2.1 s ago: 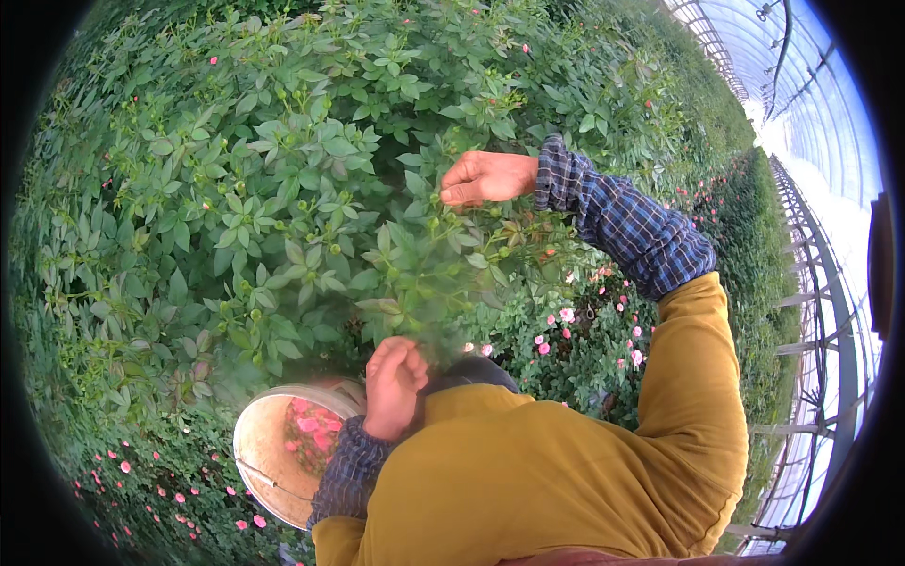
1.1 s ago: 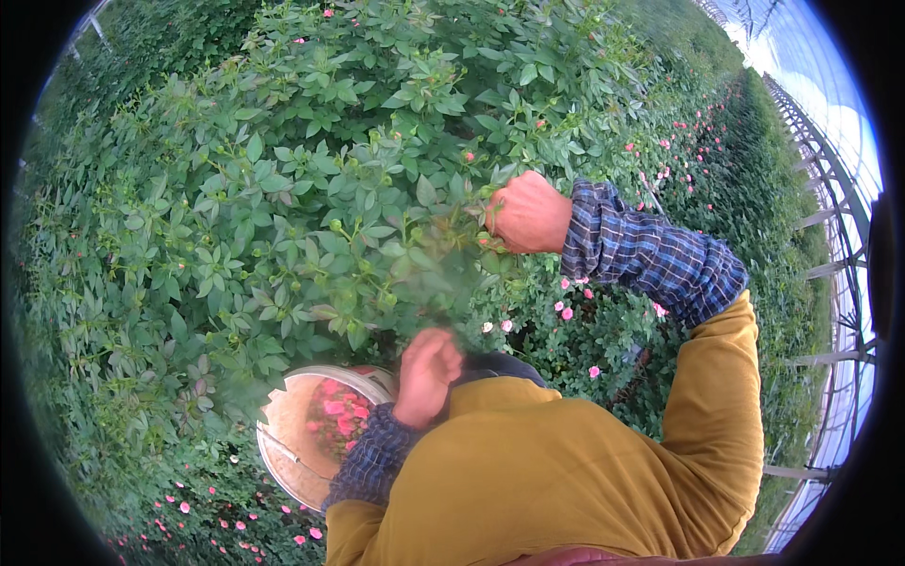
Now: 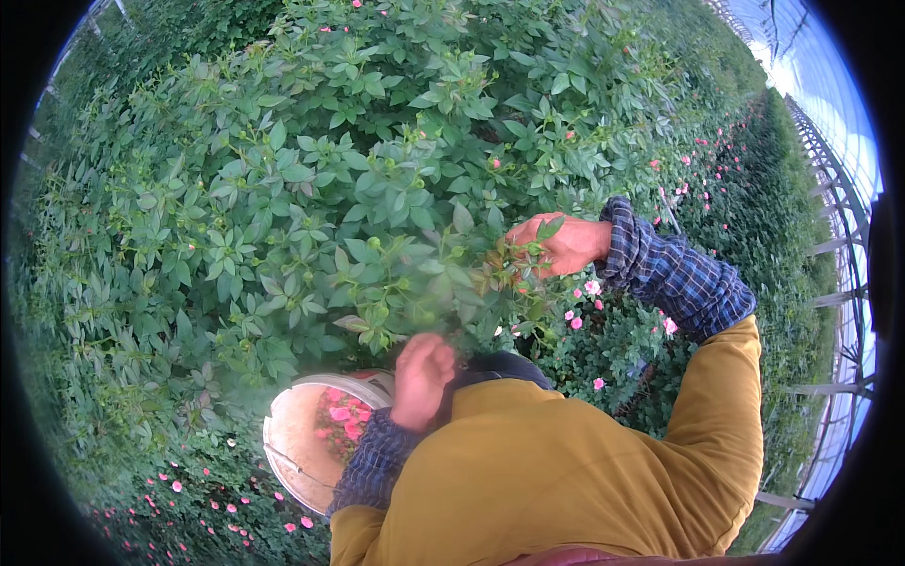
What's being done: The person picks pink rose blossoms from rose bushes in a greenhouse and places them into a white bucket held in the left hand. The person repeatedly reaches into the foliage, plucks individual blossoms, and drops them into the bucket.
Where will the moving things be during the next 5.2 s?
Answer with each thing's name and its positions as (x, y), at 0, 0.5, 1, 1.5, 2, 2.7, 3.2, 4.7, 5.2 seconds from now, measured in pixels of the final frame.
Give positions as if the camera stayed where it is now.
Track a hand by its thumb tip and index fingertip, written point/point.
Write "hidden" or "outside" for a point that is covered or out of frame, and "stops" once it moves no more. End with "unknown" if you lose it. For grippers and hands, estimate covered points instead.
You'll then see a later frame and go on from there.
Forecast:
white plastic bucket: (322, 439) (321, 430) (325, 430) (325, 433) (321, 439) (334, 452) (337, 453) (318, 436) (318, 432)
handful of green rose buds: hidden (574, 166) (547, 132) (527, 109) (512, 93) hidden hidden hidden hidden
left hand: (431, 339)/(435, 340) (430, 331)/(434, 332) (438, 334)/(443, 334) (435, 330)/(440, 329) (430, 330)/(435, 327) (427, 334)/(430, 334) (429, 336)/(432, 336) (412, 335)/(415, 335) (412, 341)/(415, 341)
right hand: (530, 280)/(510, 262) (555, 171)/(562, 180) (501, 171)/(490, 158) (475, 195)/(474, 186) (507, 71)/(497, 71) (431, 87)/(417, 78) (452, 89)/(456, 98) (397, 156)/(399, 159) (437, 165)/(433, 153)

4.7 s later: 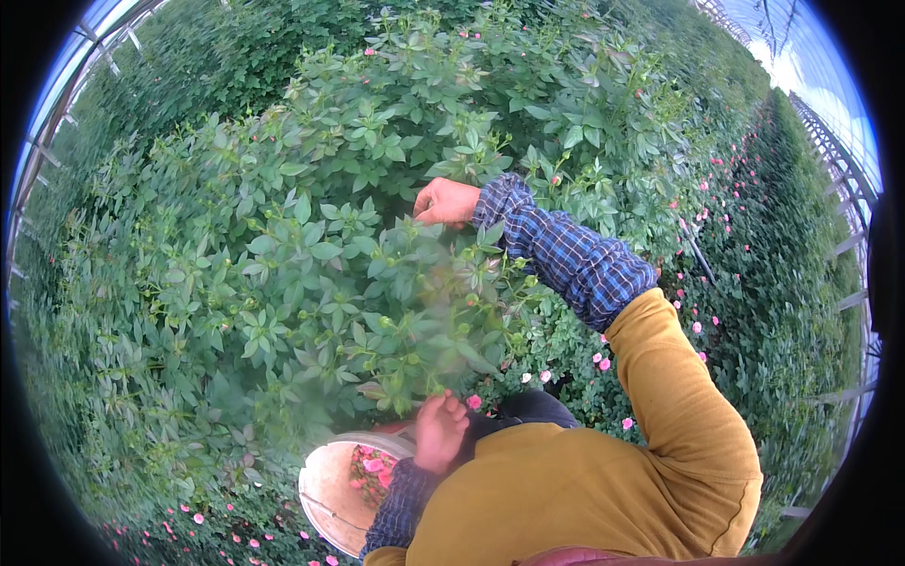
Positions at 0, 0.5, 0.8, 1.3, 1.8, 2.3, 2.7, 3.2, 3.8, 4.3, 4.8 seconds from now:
white plastic bucket: (351, 488) (351, 485) (351, 484) (370, 484) (454, 500) (531, 534) (596, 525) (611, 494) (593, 417) (578, 383) (582, 383)
handful of green rose buds: hidden hidden hidden hidden hidden hidden hidden (651, 383) (648, 338) (645, 300) (643, 287)
left hand: (442, 394)/(445, 394) (442, 400)/(445, 400) (455, 400)/(457, 399) (484, 410)/(487, 410) (554, 404)/(557, 403) (587, 416)/(589, 416) (626, 409)/(628, 407) (636, 383)/(650, 367) (648, 321)/(653, 320) (642, 281)/(647, 283) (639, 269)/(644, 268)
right hand: (421, 221)/(423, 223) (461, 231)/(457, 220) (586, 196)/(579, 194) (570, 212)/(570, 219) (568, 176)/(562, 159) (595, 192)/(590, 183) (642, 321)/(624, 310) (650, 423)/(647, 408) (678, 219)/(679, 202) (647, 202)/(647, 195) (640, 203)/(631, 201)

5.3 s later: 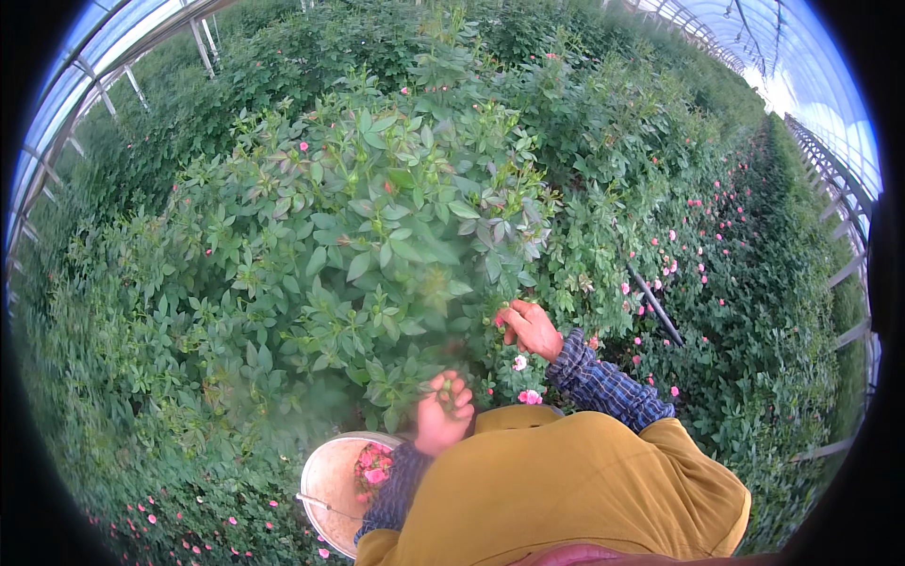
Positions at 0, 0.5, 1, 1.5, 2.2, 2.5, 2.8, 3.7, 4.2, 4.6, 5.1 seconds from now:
white plastic bucket: (351, 488) (352, 476) (350, 473) (346, 481) (343, 478) (343, 475) (346, 479) (342, 464) (380, 458) (457, 475) (532, 503)
handful of green rose buds: (447, 395) (456, 393) (460, 394) (454, 401) (452, 399) (454, 397) (454, 397) (442, 401) (469, 389) (497, 378) (509, 392)
handful of green rose buds: (508, 323) (527, 279) (549, 224) (534, 231) (503, 243) (514, 248) (528, 255) (564, 273) (549, 232) (541, 211) (534, 193)
left hand: (441, 377)/(449, 375) (450, 375)/(457, 374) (455, 374)/(463, 374) (448, 382)/(456, 380) (447, 380)/(453, 379) (449, 380)/(456, 380) (449, 378)/(457, 377) (436, 381)/(446, 381) (462, 368)/(469, 369) (488, 360)/(492, 360) (495, 379)/(496, 378)
right hand: (499, 313)/(504, 325) (537, 340)/(544, 324) (548, 226)/(536, 216) (475, 210)/(463, 197) (470, 206)/(483, 244) (397, 193)/(407, 198) (364, 171)/(348, 152) (562, 256)/(545, 252) (519, 208)/(517, 198) (520, 189)/(518, 178) (527, 170)/(525, 180)

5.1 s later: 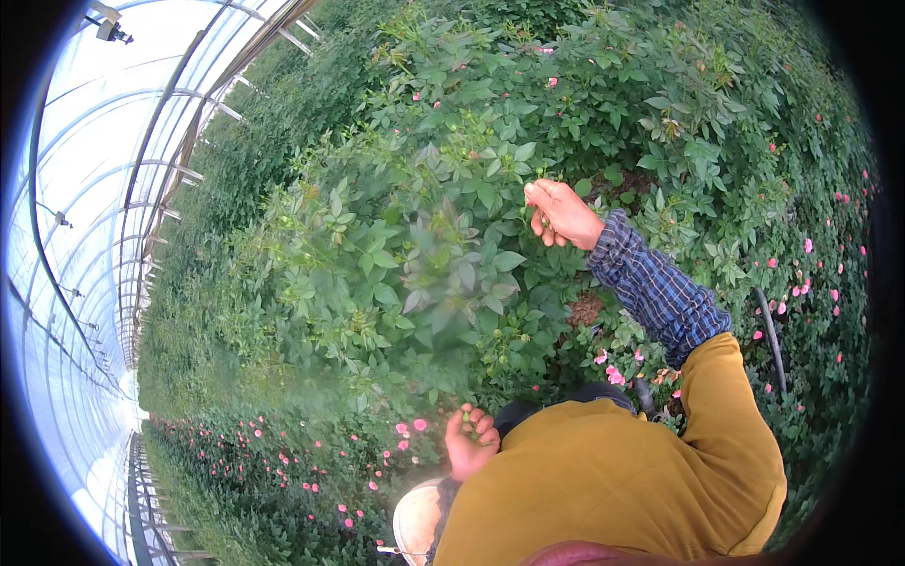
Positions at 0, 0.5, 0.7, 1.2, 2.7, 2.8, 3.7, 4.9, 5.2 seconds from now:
white plastic bucket: (420, 519) (419, 519) (414, 512) (408, 507) (354, 446) (355, 445) (485, 452) (476, 416) (482, 409)
handful of green rose buds: (470, 426) (471, 424) (470, 421) (464, 422) (425, 412) (427, 413) hidden (603, 367) (614, 367)
handful of green rose buds: (544, 219) hidden hidden hidden (451, 231) (460, 234) hidden hidden hidden
left hand: (460, 410)/(464, 409) (460, 411)/(465, 409) (459, 408)/(465, 407) (455, 408)/(460, 407) (423, 397)/(429, 398) (425, 397)/(431, 398) (654, 483)/(656, 489) (604, 346)/(613, 349) (615, 346)/(624, 349)
right hand: (534, 192)/(536, 202) (469, 160)/(466, 155) (466, 147)/(458, 141) (460, 147)/(460, 136) (437, 213)/(445, 229) (449, 216)/(454, 230) (462, 519)/(463, 499) (648, 195)/(636, 201) (584, 213)/(592, 195)

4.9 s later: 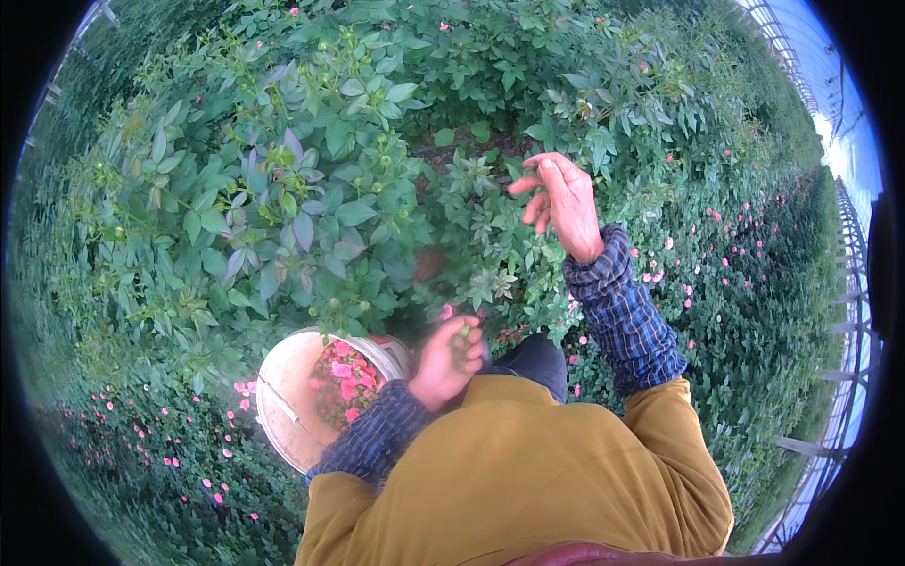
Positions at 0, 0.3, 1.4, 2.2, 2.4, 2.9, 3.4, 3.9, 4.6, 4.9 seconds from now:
white plastic bucket: (325, 396) (330, 388) (427, 409) (458, 433) (459, 434) (468, 438) (466, 444) (505, 445) (611, 451) (612, 448)
handful of green rose buds: (461, 342) (473, 343) (530, 316) (534, 327) (534, 327) (543, 335) (537, 339) (548, 346) (614, 354) (617, 351)
left hand: (462, 320)/(472, 323) (475, 321)/(484, 325) (527, 296)/(534, 297) (531, 310)/(536, 310) (530, 309)/(534, 310) (539, 315)/(543, 316) (533, 322)/(537, 321) (542, 326)/(545, 326) (611, 339)/(612, 338) (614, 336)/(615, 335)
right hand: (540, 171)/(524, 173) (452, 169)/(466, 151) (470, 204)/(479, 217) (614, 39)/(621, 22) (601, 44)/(603, 31) (630, 54)/(643, 41) (597, 48)/(594, 34) (741, 101)/(734, 99) (663, 152)/(657, 146) (662, 185)/(656, 187)

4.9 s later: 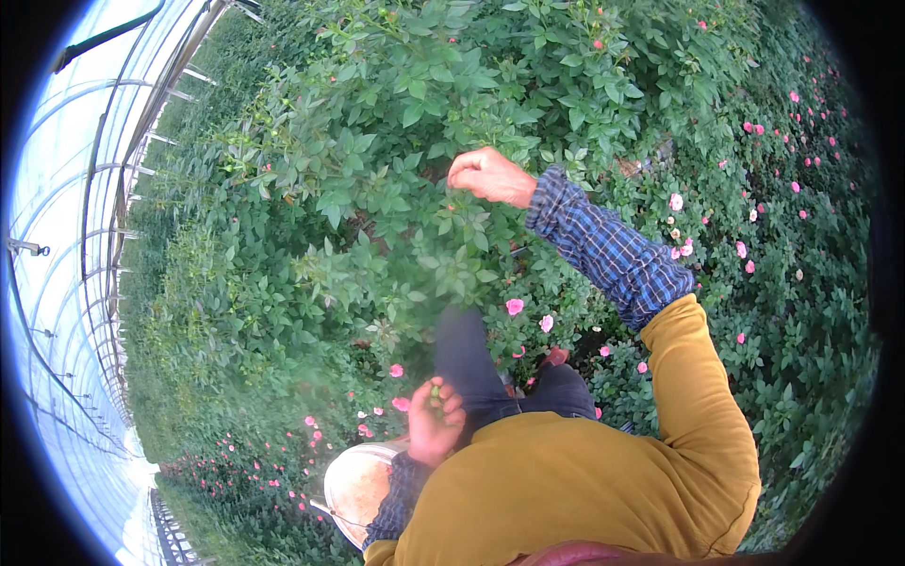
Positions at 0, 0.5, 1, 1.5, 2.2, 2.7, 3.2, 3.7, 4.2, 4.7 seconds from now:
white plastic bucket: (363, 490) (374, 449) (367, 408) (361, 381) (377, 386) (378, 407) (374, 419) (368, 412) (363, 395) (364, 383)
handful of green rose buds: (436, 400) (460, 383) (463, 341) (459, 324) (472, 311) (455, 326) (439, 338) (441, 340) (442, 332) (449, 327)
handful of green rose buds: hidden hidden (545, 233) (529, 227) (504, 217) hidden hidden hidden hidden hidden
left hand: (427, 384)/(436, 382) (454, 361)/(461, 361) (460, 318)/(467, 320) (457, 300)/(463, 302) (465, 292)/(472, 293) (447, 309)/(455, 307) (430, 322)/(438, 320) (432, 324)/(441, 322) (436, 314)/(444, 314) (445, 309)/(454, 309)
right hand: (464, 181)/(462, 186) (481, 213)/(493, 213) (555, 208)/(548, 218) (529, 178)/(526, 180) (503, 204)/(492, 210) (465, 283)/(463, 273) (428, 297)/(433, 296) (399, 303)/(402, 294) (470, 291)/(478, 295) (456, 281)/(481, 277)

